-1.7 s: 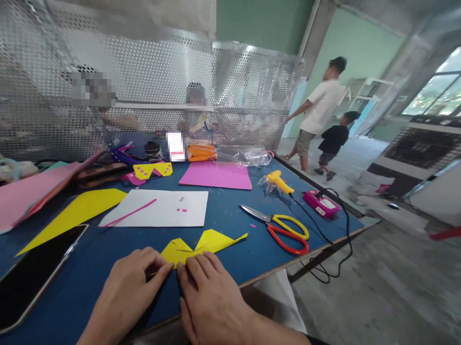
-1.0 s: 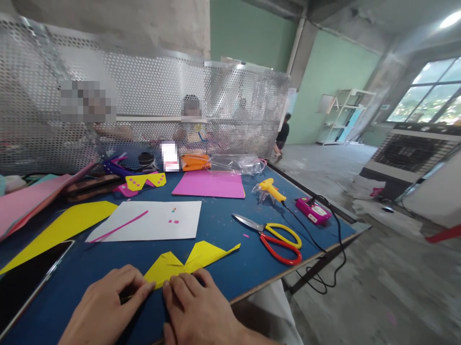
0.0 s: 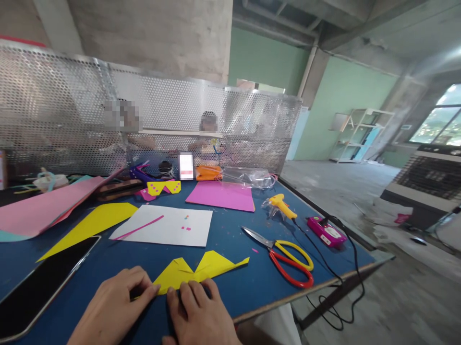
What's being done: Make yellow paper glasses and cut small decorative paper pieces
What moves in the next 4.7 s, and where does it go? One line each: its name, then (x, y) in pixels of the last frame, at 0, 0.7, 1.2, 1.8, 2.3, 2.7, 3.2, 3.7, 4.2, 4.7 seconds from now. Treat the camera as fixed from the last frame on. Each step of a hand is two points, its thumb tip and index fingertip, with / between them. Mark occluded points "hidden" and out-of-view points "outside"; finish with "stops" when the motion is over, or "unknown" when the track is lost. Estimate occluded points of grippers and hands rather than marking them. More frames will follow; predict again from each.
left hand: (158, 282)/(145, 300) (158, 288)/(151, 300) (152, 290)/(146, 304) (141, 289)/(137, 303) (158, 330)/(165, 301) (154, 342)/(161, 296) (205, 334)/(196, 289) (213, 344)/(203, 282) (212, 329)/(208, 278) (194, 322)/(206, 282)
right hand: (159, 344)/(167, 289) (166, 341)/(169, 297) outside/(167, 296) (159, 344)/(163, 297) (163, 338)/(163, 297) (205, 312)/(205, 283) (205, 309)/(206, 283) (232, 286)/(231, 266) (224, 297)/(221, 272) (201, 312)/(201, 278)

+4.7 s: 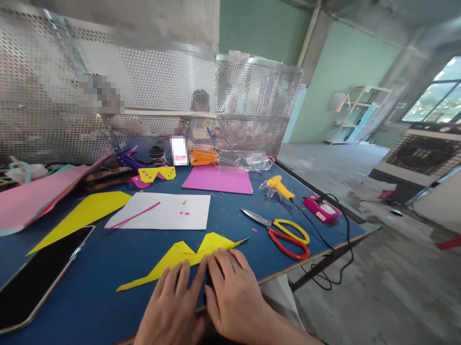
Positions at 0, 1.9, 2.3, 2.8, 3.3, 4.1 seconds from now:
stack of pink and light blue paper sheets: (42, 196) (42, 196) (42, 196) (27, 202) (29, 200) (37, 132)
left hand: (198, 296)/(207, 262) (169, 321)/(159, 277) (151, 323)/(134, 283) (46, 222)/(31, 216) (50, 204)/(39, 195) outside
right hand: (204, 288)/(202, 258) (202, 297)/(203, 262) (206, 295)/(202, 268) (207, 282)/(206, 257) (207, 278)/(206, 256) (212, 263)/(213, 236)

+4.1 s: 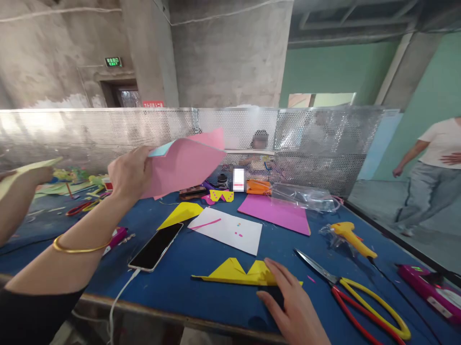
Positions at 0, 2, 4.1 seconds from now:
stack of pink and light blue paper sheets: (180, 163) (247, 216) hidden
left hand: (149, 160)/(155, 152) (219, 202)/(214, 199) (219, 236)/(227, 237)
right hand: (263, 287)/(265, 260) (291, 225)/(286, 218) outside/(345, 321)

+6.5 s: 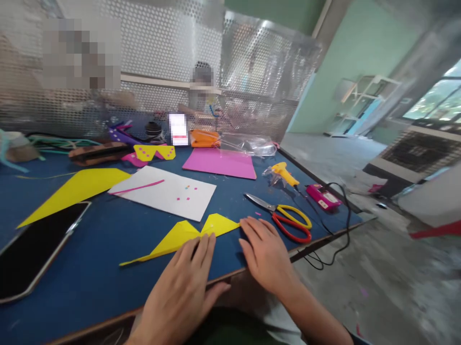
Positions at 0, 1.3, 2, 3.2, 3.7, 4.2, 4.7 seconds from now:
left hand: (222, 280)/(215, 240) (219, 279)/(209, 244) (166, 299)/(152, 263) (184, 253)/(181, 224) (188, 235)/(182, 210) (213, 292)/(204, 246) (216, 288)/(206, 244)
right hand: (242, 242)/(238, 225) (218, 273)/(212, 245) (196, 286)/(205, 244) (180, 304)/(191, 248) (178, 304)/(190, 248) (199, 286)/(201, 245) (237, 253)/(233, 230)

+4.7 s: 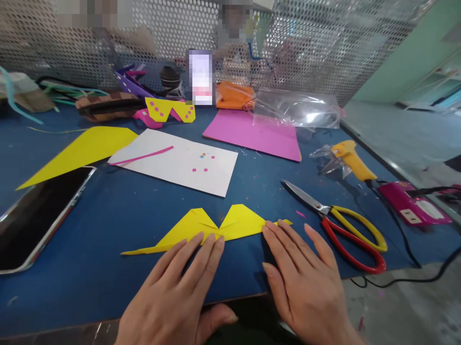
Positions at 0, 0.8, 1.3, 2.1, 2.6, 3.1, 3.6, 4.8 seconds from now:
left hand: (234, 305)/(225, 244) (229, 286)/(234, 242) (234, 289)/(236, 241) (221, 292)/(215, 244) (178, 297)/(167, 250) (170, 304)/(144, 255) (226, 295)/(228, 248) (225, 288)/(229, 249)
right hand: (267, 264)/(263, 231) (241, 275)/(238, 237) (267, 255)/(267, 225) (231, 284)/(232, 240) (231, 282)/(229, 243) (232, 283)/(230, 244) (246, 271)/(239, 238) (222, 300)/(221, 245)

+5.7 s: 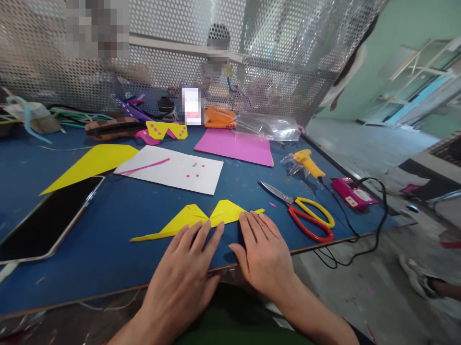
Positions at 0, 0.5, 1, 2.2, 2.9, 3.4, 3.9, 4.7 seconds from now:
left hand: (211, 263)/(224, 227) (225, 279)/(206, 232) (192, 271)/(169, 237) (223, 261)/(217, 227) (218, 257)/(222, 224) (204, 264)/(205, 230) unknown
right hand: (234, 244)/(241, 216) (234, 249)/(234, 223) (233, 249)/(235, 221) (235, 239)/(232, 220) (248, 229)/(246, 214) (221, 250)/(217, 225) (223, 248)/(217, 227) (224, 246)/(216, 228)

